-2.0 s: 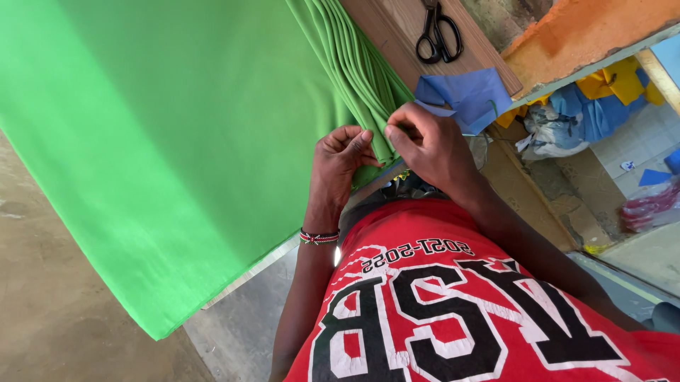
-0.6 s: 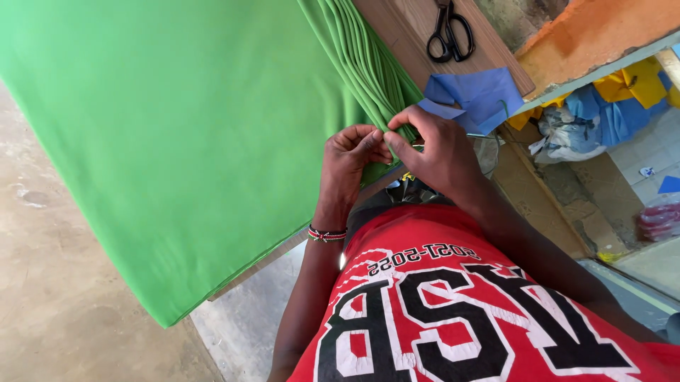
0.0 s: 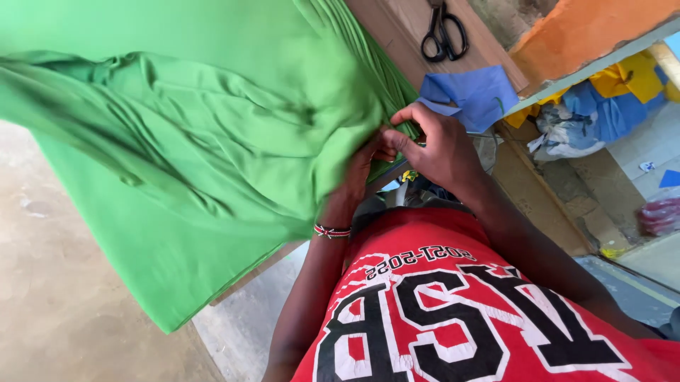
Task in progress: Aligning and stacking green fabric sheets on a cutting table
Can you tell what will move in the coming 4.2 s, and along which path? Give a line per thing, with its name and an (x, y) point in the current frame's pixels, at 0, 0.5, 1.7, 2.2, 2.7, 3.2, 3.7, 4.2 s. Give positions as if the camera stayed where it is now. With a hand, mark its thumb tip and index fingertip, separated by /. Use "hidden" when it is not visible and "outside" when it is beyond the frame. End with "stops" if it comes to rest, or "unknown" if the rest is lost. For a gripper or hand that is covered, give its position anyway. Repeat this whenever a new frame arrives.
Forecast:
blue fabric strip: (470, 95) (470, 95) (430, 112) (554, 91) (355, 113) (346, 119) (340, 174) (340, 174)
green fabric sheet: (202, 122) (216, 119) (215, 131) (224, 142) (224, 142) (224, 142) (198, 143) (105, 331)
left hand: (382, 137)/(391, 143) (428, 117)/(415, 125) (312, 117)/(266, 101) (393, 117)/(370, 100) (403, 125)/(415, 117) (364, 165)/(349, 155) (179, 264)/(169, 255) outside
right hand: (389, 130)/(395, 118) (432, 114)/(427, 110) (442, 113)/(440, 108) (654, 93)/(644, 74) (377, 106)/(351, 80) (409, 143)/(393, 136) (282, 131)/(274, 119) (157, 286)/(167, 280)

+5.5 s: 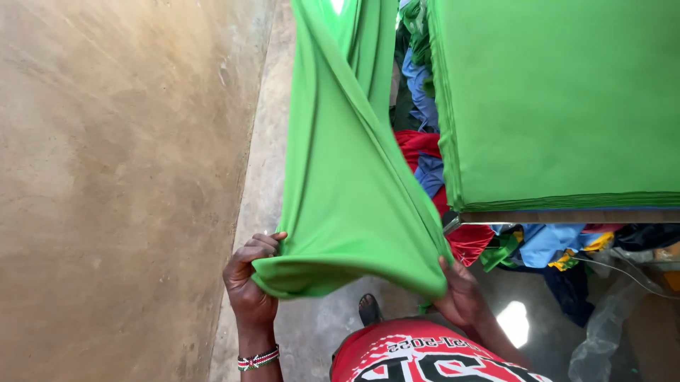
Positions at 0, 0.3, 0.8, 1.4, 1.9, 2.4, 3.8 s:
green fabric sheet: (345, 159) (370, 156) (386, 135) (394, 146) (388, 121) (376, 125) (372, 148)
left hand: (269, 252)/(271, 263) (314, 251)/(320, 248) (388, 186)/(388, 189) (343, 230)/(347, 227) (415, 219)/(396, 228) (333, 205)/(330, 201) (384, 229)/(386, 234)
right hand: (442, 261)/(425, 243) (425, 285)/(416, 274) (403, 273)/(418, 286) (468, 217)/(460, 221) (421, 253)/(419, 252) (445, 214)/(441, 221) (394, 247)/(390, 241)

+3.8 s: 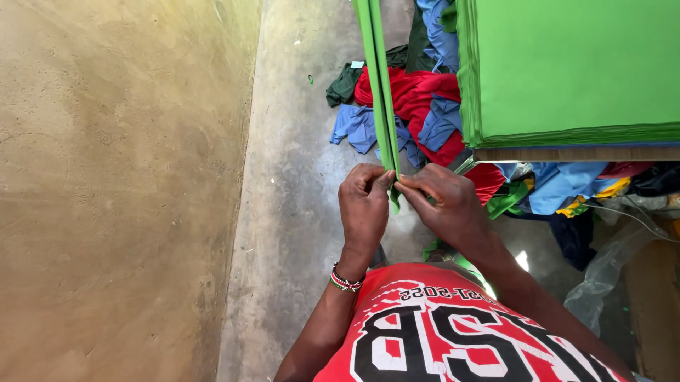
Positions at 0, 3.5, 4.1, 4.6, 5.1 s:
green fabric sheet: (379, 85) outside outside outside outside
right hand: (400, 185)/(396, 180) outside outside outside outside

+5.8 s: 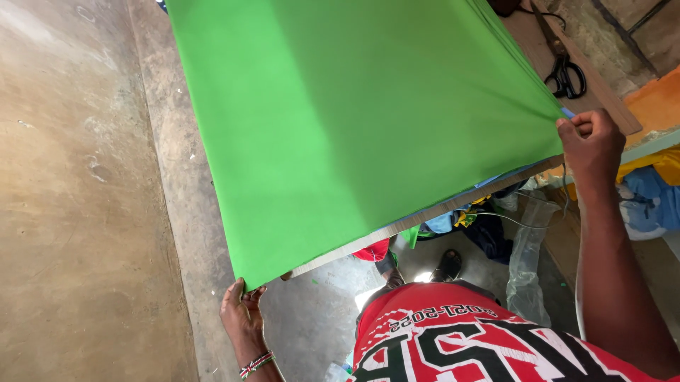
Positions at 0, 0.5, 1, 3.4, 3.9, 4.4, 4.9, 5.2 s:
blue fabric strip: (567, 112) (567, 112) (567, 112) hidden (574, 88) (574, 88) (576, 91) (577, 81)
green fabric sheet: (351, 117) (341, 111) (308, 91) (344, 40) (346, 36) (361, 39) (357, 43) (338, 35)
left hand: (241, 281)/(240, 283) (224, 273)/(222, 273) (403, 132)/(402, 128) (488, 88)/(485, 91) (525, 80)/(520, 82) (546, 87)/(536, 91) (535, 88)/(525, 85) (546, 103)/(531, 81)

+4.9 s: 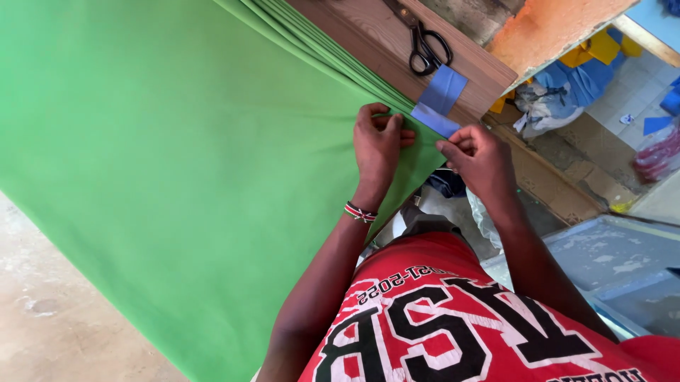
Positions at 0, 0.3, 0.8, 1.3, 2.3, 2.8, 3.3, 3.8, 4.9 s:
green fabric sheet: (191, 159) (170, 163) (182, 175) (193, 183) (207, 191) (201, 177) (195, 170) (170, 155) (162, 149)
left hand: (398, 116)/(389, 110) (415, 126)/(392, 107) (400, 104)/(386, 112) (408, 108)/(404, 113) (405, 117)/(400, 120) (424, 114)/(423, 115) (319, 66)/(320, 66) (302, 3)/outside (279, 10)/(235, 4)
right hand: (437, 146)/(450, 144) (437, 117)/(445, 107) (335, 63)/(330, 37) (338, 56)/(335, 51) (392, 68)/(393, 90) (320, 75)/(326, 53) (310, 40)/(314, 29) (329, 24)/(319, 18) outside

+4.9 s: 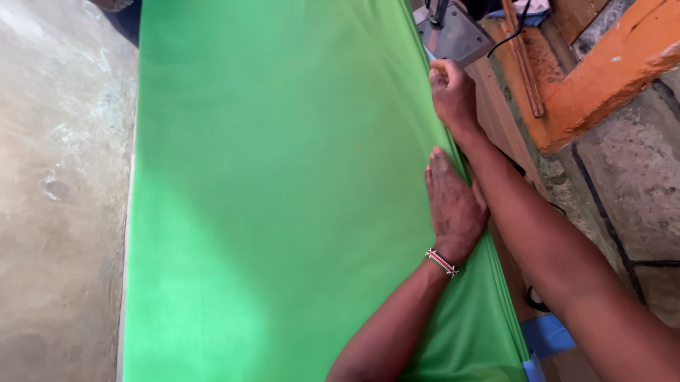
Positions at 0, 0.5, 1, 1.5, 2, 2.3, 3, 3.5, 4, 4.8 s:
green fabric sheet: (282, 186) (275, 172) (270, 162) (370, 185) stops
green fabric sheet: hidden hidden hidden hidden (67, 16) (115, 115) (218, 326) outside outside outside
left hand: (471, 181)/(440, 153) (428, 94)/(402, 92) (424, 79)/(417, 71) (453, 96)/(446, 88) (497, 163)/(480, 116) (430, 163)/(429, 154) outside outside outside outside
right hand: (433, 74)/(431, 67) (433, 94)/(427, 88) (446, 87)/(439, 60) (368, 60)/(368, 27) (403, 69)/(413, 42) (453, 179)/(454, 140) (344, 369)/(318, 338) outside outside outside

